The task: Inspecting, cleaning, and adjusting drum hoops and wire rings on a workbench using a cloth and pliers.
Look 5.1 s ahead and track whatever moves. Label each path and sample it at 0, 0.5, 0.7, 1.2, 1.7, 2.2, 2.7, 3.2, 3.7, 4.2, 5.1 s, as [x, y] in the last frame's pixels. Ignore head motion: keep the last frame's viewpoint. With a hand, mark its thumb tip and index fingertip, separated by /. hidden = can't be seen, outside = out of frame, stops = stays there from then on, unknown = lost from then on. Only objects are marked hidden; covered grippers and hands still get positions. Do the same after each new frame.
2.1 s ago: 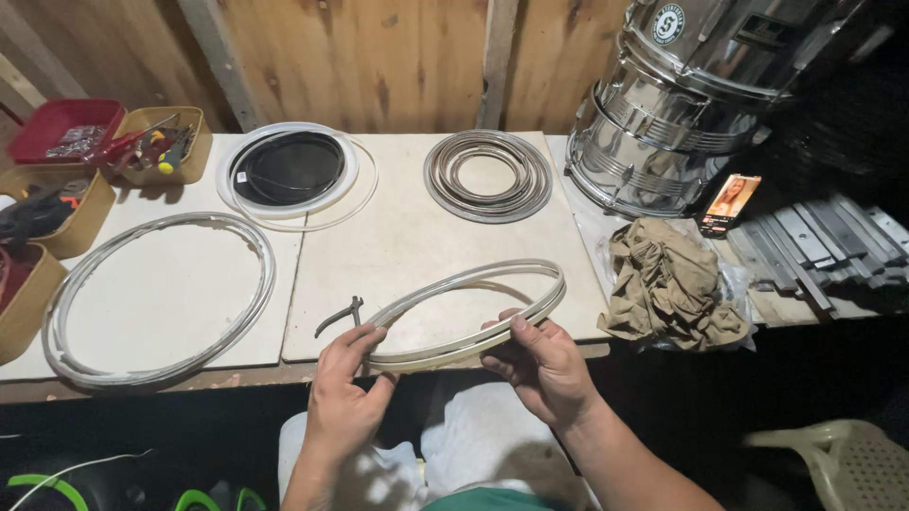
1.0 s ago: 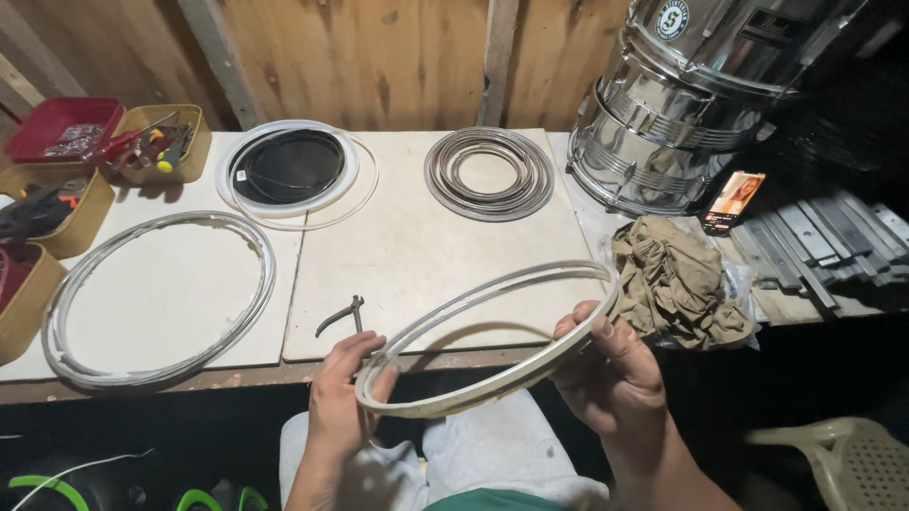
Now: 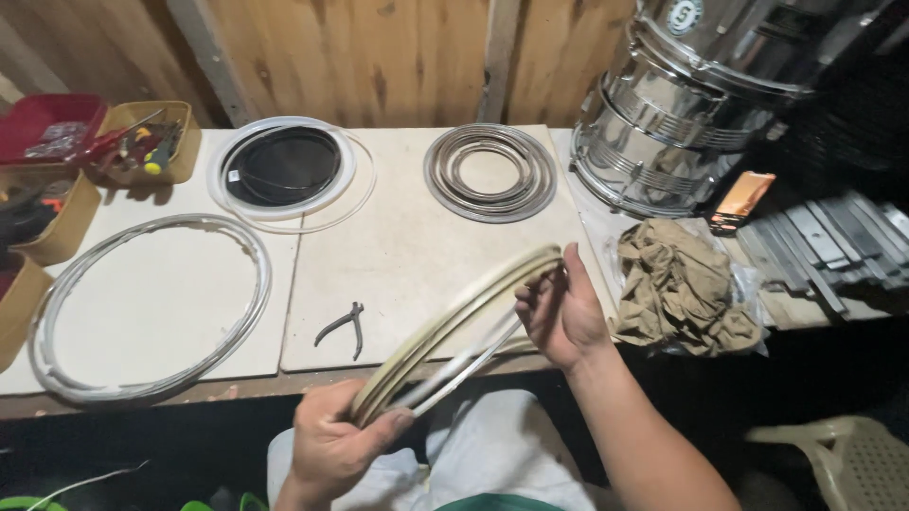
brass-colored metal drum hoop: [454, 332] [405, 323] [399, 304] [404, 277] [399, 261] [421, 260] [446, 263] [444, 266] [440, 264] [437, 269] [433, 269]
brass-colored metal drum hoop: [460, 342] [389, 323] [380, 314] [392, 282] [385, 265] [402, 264] [393, 277] [427, 277] [424, 277] [425, 275] [420, 271]
left hand: [408, 413]/[375, 432] [370, 299]/[377, 326] [363, 285]/[368, 266] [367, 234]/[367, 220] [365, 209]/[358, 209] [419, 265]/[422, 266] [421, 276]/[426, 266] [432, 279]/[443, 264] [425, 278]/[436, 270] [428, 279]/[435, 278] [416, 263]/[416, 274]
right hand: [571, 243]/[545, 263] [522, 259]/[497, 272] [548, 272]/[532, 281] [535, 288]/[521, 291] [442, 314]/[430, 304] [452, 297]/[442, 285] [470, 295]/[459, 281] [459, 294]/[446, 280] [446, 291]/[434, 277] [441, 304]/[430, 283] [444, 315]/[431, 305]

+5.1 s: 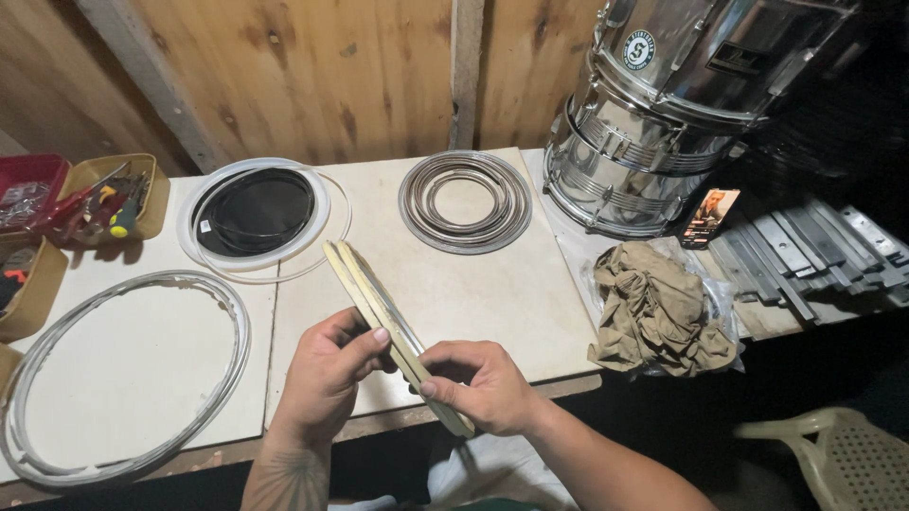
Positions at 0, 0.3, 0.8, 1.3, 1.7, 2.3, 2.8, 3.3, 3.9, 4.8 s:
brass-colored metal drum hoop: [406, 336] [403, 335] [396, 329] [411, 321] [407, 307] [403, 290] [385, 289] [353, 260] [334, 239] [280, 289]
brass-colored metal drum hoop: [393, 339] [389, 338] [383, 331] [392, 326] [395, 308] [393, 292] [375, 292] [346, 266] [327, 245] [281, 294]
left hand: [389, 331]/[391, 339] [378, 323]/[387, 322] [372, 317]/[383, 328] [397, 365]/[412, 329] [430, 390]/[433, 379] [432, 374]/[434, 363] [403, 326]/[392, 314] [342, 238]/[339, 242] [291, 192]/[286, 197] [184, 282]/[189, 285]
right hand: [420, 387]/[407, 373] [420, 391]/[405, 371] [413, 370]/[404, 364] [407, 313]/[403, 323] [399, 274]/[397, 279] [402, 249]/[398, 256] [452, 262]/[432, 271] [505, 314]/[492, 321] stops

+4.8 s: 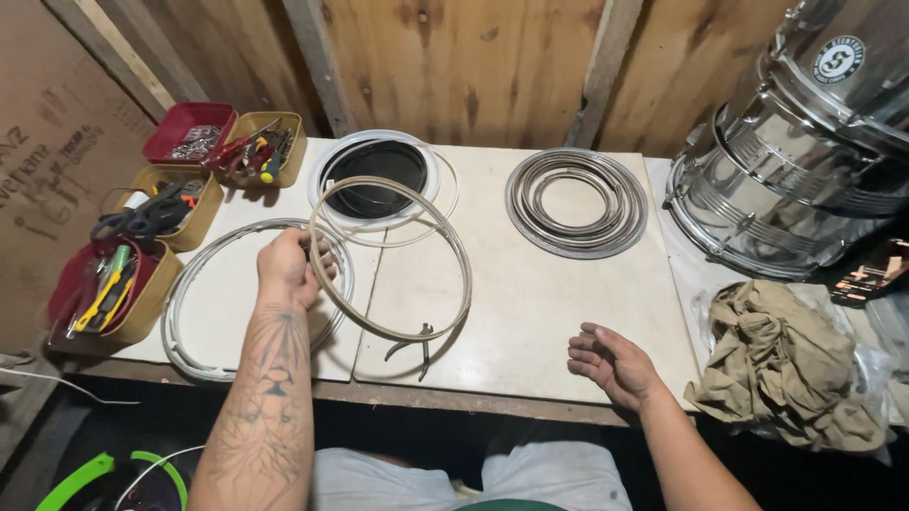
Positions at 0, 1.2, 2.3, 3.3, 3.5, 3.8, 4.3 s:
brass-colored metal drum hoop: [391, 257] [443, 240] [492, 256] [495, 305] [500, 302] [497, 300] [492, 318]
brass-colored metal drum hoop: [391, 261] [443, 244] [491, 260] [495, 309] [500, 306] [496, 304] [490, 322]
left hand: [315, 234]/[318, 238] [438, 284]/[435, 268] [484, 301]/[477, 287] [431, 321]/[437, 336] [418, 327]/[427, 328] [414, 351]/[422, 344] [418, 351]/[427, 348]
right hand: [598, 331]/[582, 328] [600, 334]/[585, 332] [596, 338]/[585, 334] [515, 392]/[508, 383] [523, 382]/[518, 374] [540, 370]/[534, 361] [534, 390]/[529, 379]

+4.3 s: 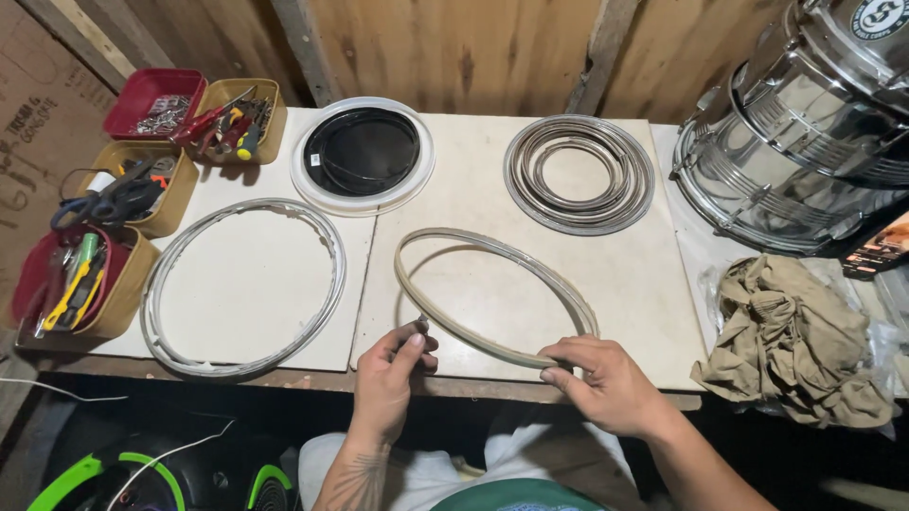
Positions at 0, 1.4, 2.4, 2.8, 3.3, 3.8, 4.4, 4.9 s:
brass-colored metal drum hoop: [497, 298] [494, 302] [494, 304] [498, 303] [497, 304] [492, 307] [491, 317] [494, 319]
brass-colored metal drum hoop: [496, 302] [493, 308] [489, 315] [486, 317] [488, 319] [488, 320] stops
left hand: [419, 335]/[428, 330] [416, 338]/[424, 333] [416, 337]/[427, 348] [415, 338]/[426, 337] [417, 341]/[428, 341] [428, 350]/[436, 351] [433, 356]/[443, 353] [432, 369]/[440, 373]
right hand: [543, 373]/[537, 361] [542, 377]/[536, 364] [539, 381]/[533, 370] [540, 378]/[534, 369] [538, 379]/[533, 372] [529, 390]/[526, 374] [519, 418]/[516, 393] [531, 408]/[513, 393]

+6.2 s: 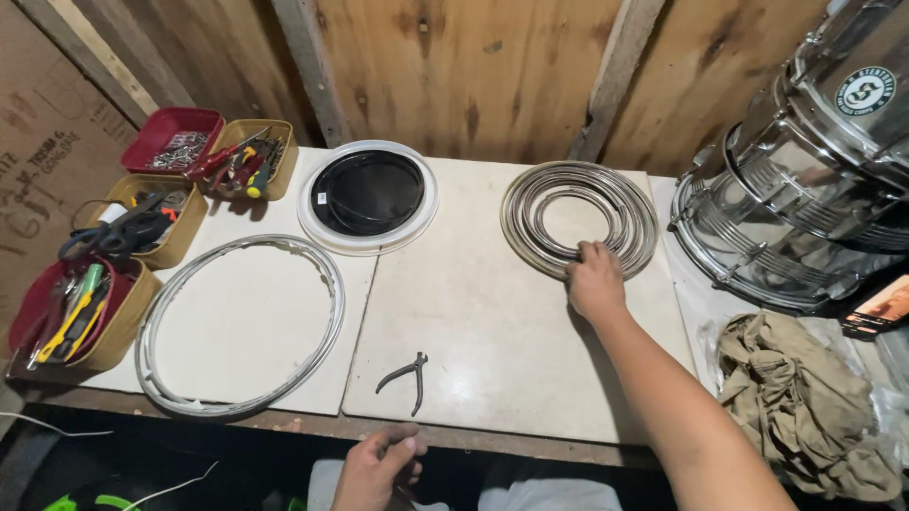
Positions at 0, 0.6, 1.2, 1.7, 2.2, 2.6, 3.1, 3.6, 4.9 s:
crumpled khaki cloth: [798, 397] [798, 397] [818, 378] [589, 313] [516, 358] [527, 364] [504, 340] [527, 355] [782, 398]
left hand: [410, 439]/[418, 436] [431, 440]/[436, 429] [492, 433]/[493, 417] [534, 346]/[523, 313] [531, 337]/[504, 319] [509, 317]/[500, 317] [485, 294]/[473, 296] [537, 348]/[506, 318] [430, 363]/[407, 338]
right hand: [575, 279]/[573, 274] [639, 323]/[681, 294] [818, 395]/[866, 383] [615, 324]/[624, 330] [576, 316]/[548, 295] [546, 314]/[527, 294] [586, 331]/[565, 302] [526, 326]/[537, 319] [761, 370]/[817, 328]

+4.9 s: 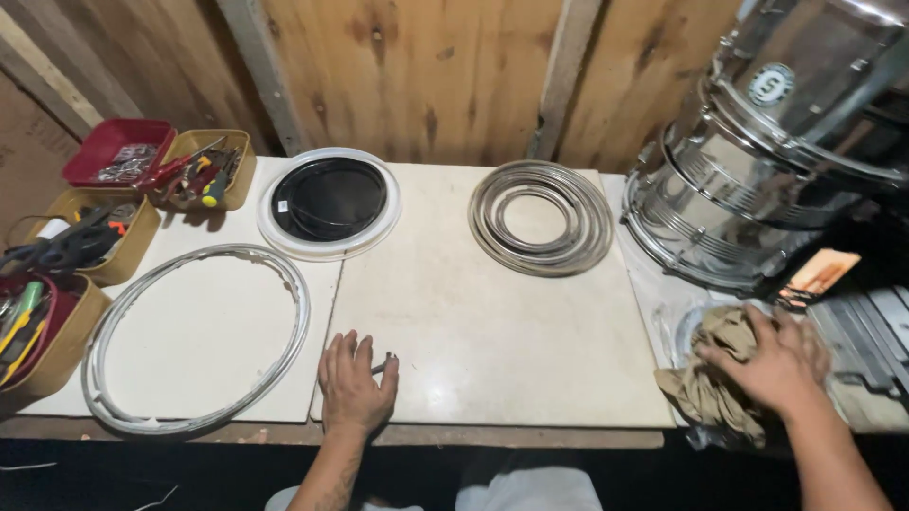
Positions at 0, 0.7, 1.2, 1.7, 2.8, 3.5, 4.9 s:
brass-colored metal drum hoop: [540, 219] [534, 212] [531, 210] [548, 209] [543, 205] [528, 333] [491, 406]
crumpled khaki cloth: [724, 372] [746, 370] stops
left hand: [392, 363]/[369, 340] [388, 357]/[360, 336] [388, 355]/[358, 335] [387, 354]/[357, 334] [373, 360]/[349, 340] [359, 361]/[348, 348] [350, 494]/[368, 475]
right hand: [702, 346]/[749, 304] [539, 278]/[546, 263] [538, 267]/[542, 260] [567, 243]/[569, 242] [527, 281]/[547, 263] [496, 353]/[528, 325] [609, 415]/[627, 363]

